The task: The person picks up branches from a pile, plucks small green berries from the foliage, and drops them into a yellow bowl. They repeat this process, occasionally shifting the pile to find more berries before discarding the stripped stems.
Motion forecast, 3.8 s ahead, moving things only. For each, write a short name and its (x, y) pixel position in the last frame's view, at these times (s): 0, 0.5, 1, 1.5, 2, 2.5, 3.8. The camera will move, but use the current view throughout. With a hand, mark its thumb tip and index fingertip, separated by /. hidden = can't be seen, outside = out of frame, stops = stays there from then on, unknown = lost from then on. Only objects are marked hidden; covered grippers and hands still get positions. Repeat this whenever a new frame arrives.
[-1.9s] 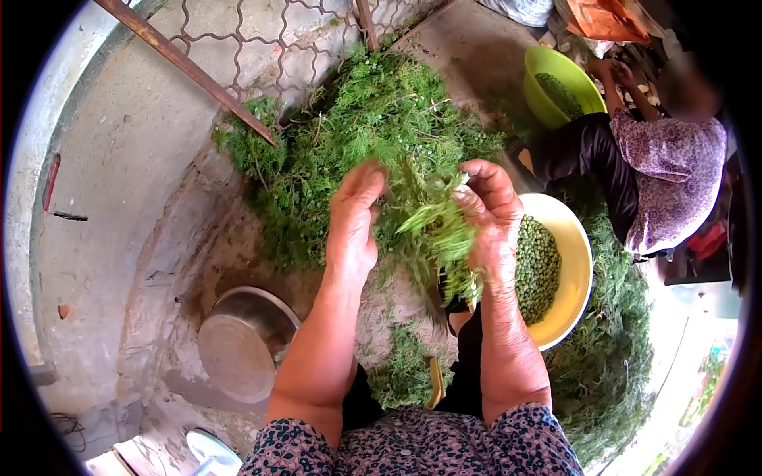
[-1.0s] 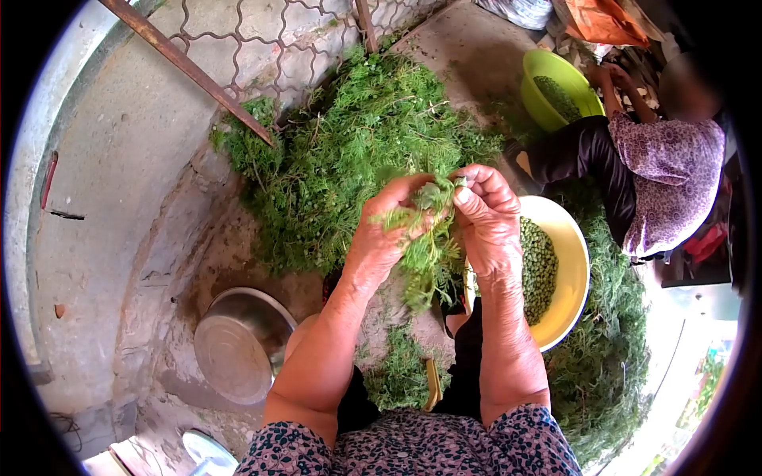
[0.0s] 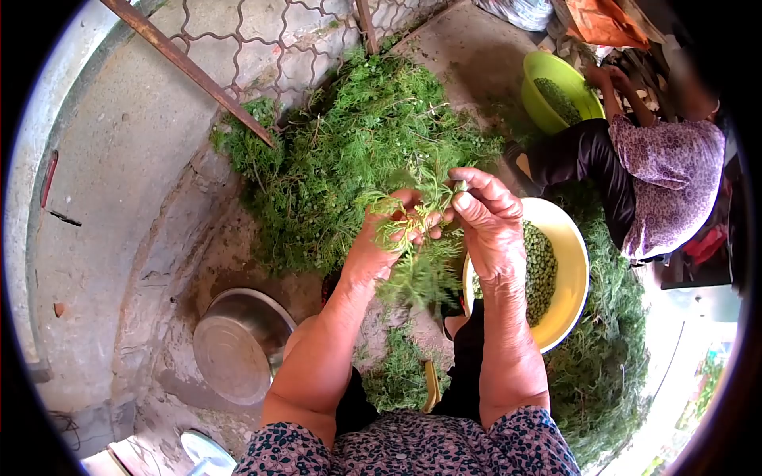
green cypress branch: (414, 226) (429, 215) (399, 195) (397, 200) (397, 200) (393, 202) (379, 231)
left hand: (436, 216)/(438, 196) (434, 215)/(431, 212) (410, 209)/(405, 198) (404, 213)/(410, 200) (402, 205)/(400, 191) (404, 211)/(413, 193) (406, 198)/(399, 193)
right hand: (461, 196)/(459, 170) (464, 187)/(467, 174) (483, 174)/(478, 163) (416, 219)/(418, 193) (470, 174)/(465, 170) (426, 203)/(423, 188) (463, 175)/(448, 178)

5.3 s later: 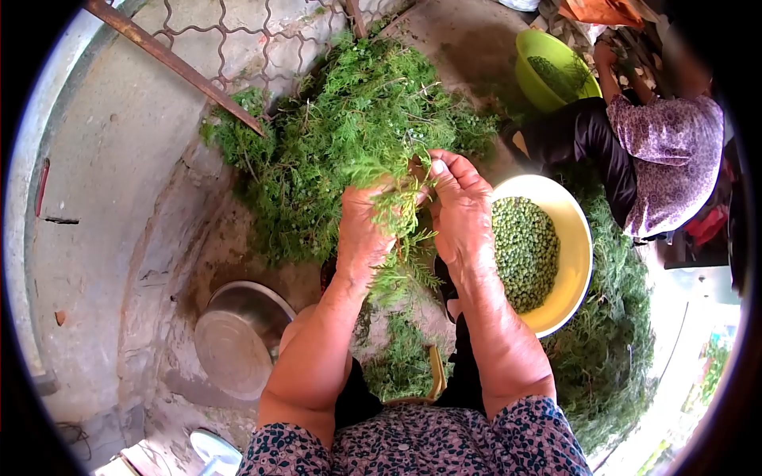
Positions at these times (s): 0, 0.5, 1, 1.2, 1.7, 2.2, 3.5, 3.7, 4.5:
green cypress branch: (396, 220) (405, 225) (401, 231) (382, 233) (351, 225) (345, 214) (382, 194) (431, 162) (403, 168)
handful of small green berries: hidden hidden (436, 171) (434, 186) (414, 185) (505, 171) hidden hidden hidden
left hand: (424, 190)/(420, 183) (432, 196)/(428, 192) (429, 202)/(424, 196) (419, 199)/(418, 193) (388, 181)/(388, 181) (316, 175)/(336, 168) (290, 172)/(301, 166) (281, 191)/(305, 194) (333, 190)/(335, 186)
right hand: (435, 162)/(425, 156) (449, 157)/(435, 153) (451, 157)/(433, 155) (452, 161)/(431, 155) (413, 177)/(402, 171) (520, 156)/(508, 154) (426, 224)/(432, 213) (468, 190)/(463, 186) (448, 209)/(448, 202)

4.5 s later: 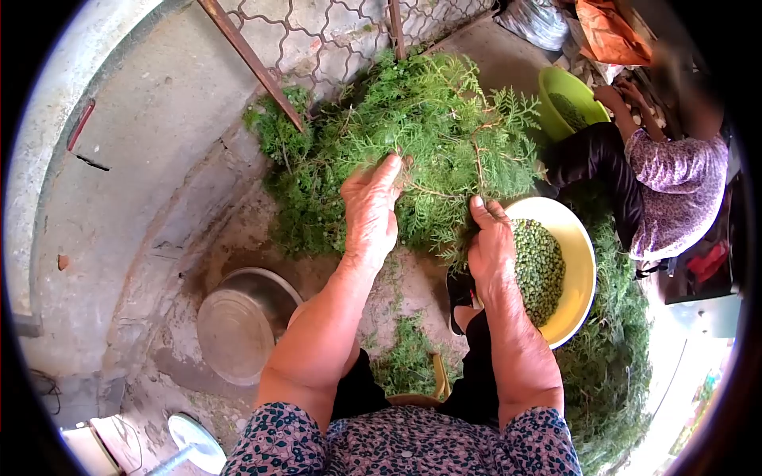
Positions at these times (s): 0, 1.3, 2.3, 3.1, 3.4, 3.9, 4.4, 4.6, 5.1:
green cypress branch: (446, 155) (440, 197) (428, 215) (470, 197) (479, 194) (435, 188) (415, 168) (436, 154) (563, 250)
left hand: (392, 160)/(393, 157) (446, 206)/(441, 217) (389, 161)/(395, 175) (371, 149)/(397, 154) (416, 177)/(415, 184) (408, 180)/(391, 167) (386, 168)/(374, 161) (435, 207)/(411, 170) (404, 226)/(406, 205)
right hand: (478, 197)/(476, 194) (456, 207)/(464, 198) (451, 237)/(439, 241) (442, 218)/(443, 201) (464, 205)/(461, 194) (478, 223)/(463, 215) (441, 243)/(447, 229) (475, 224)/(474, 214) (583, 303)/(579, 304)

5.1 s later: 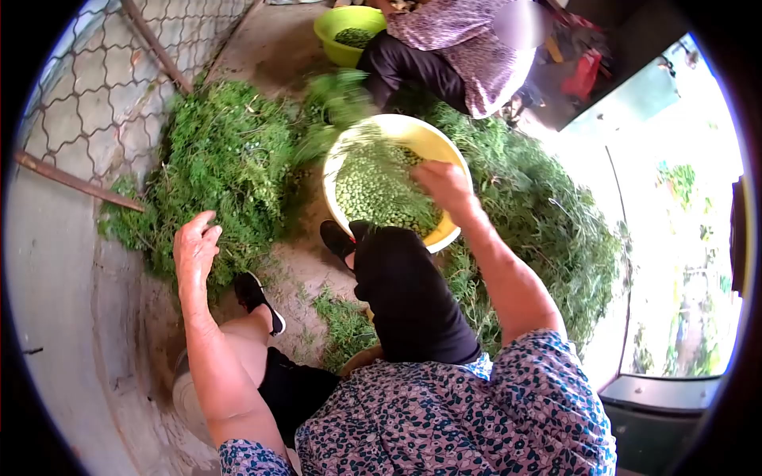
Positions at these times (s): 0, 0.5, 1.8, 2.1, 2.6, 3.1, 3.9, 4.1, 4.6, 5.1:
green cypress branch: (363, 149) (573, 226) hidden hidden hidden hidden hidden hidden hidden hidden
left hand: (217, 228)/(211, 211) (246, 248)/(242, 231) (303, 301)/(300, 290) (300, 304)/(300, 293) (300, 304)/(300, 295) (296, 302)/(301, 297) (305, 305)/(300, 299) (306, 305)/(299, 298) (306, 307)/(303, 299) (303, 298)/(306, 294)
right hand: (420, 175)/(419, 180) (547, 234)/(544, 235) (299, 282)/(283, 279) (296, 284)/(281, 280) (301, 285)/(285, 280) (283, 300)/(268, 292) unknown

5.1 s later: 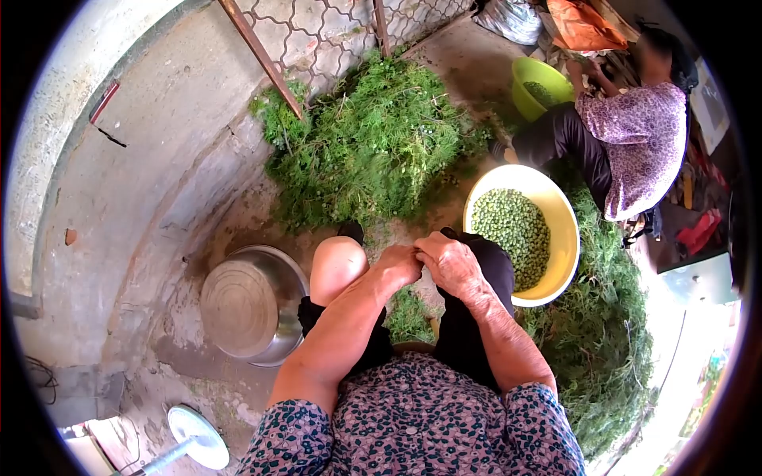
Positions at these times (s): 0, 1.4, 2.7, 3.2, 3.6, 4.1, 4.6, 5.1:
left hand: (413, 265)/(416, 264) (399, 261)/(399, 254) unknown

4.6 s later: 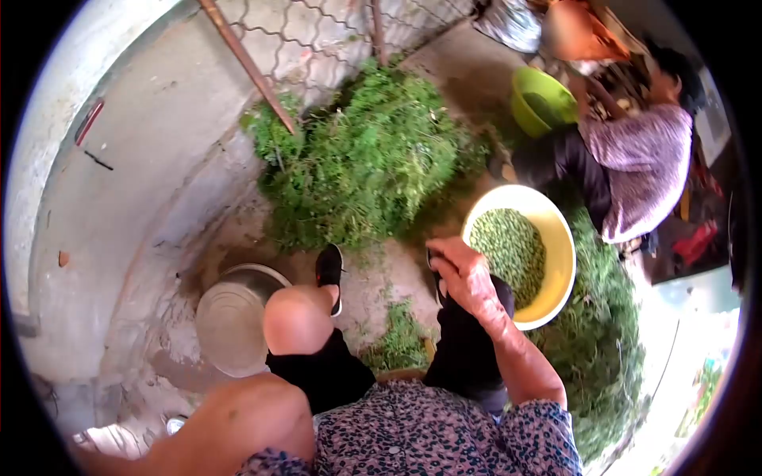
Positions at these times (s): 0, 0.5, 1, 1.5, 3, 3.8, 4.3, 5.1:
cypress branch with pale berry clusters: hidden hidden (339, 127) (345, 152) (346, 139) (362, 154) (371, 158) (382, 162)

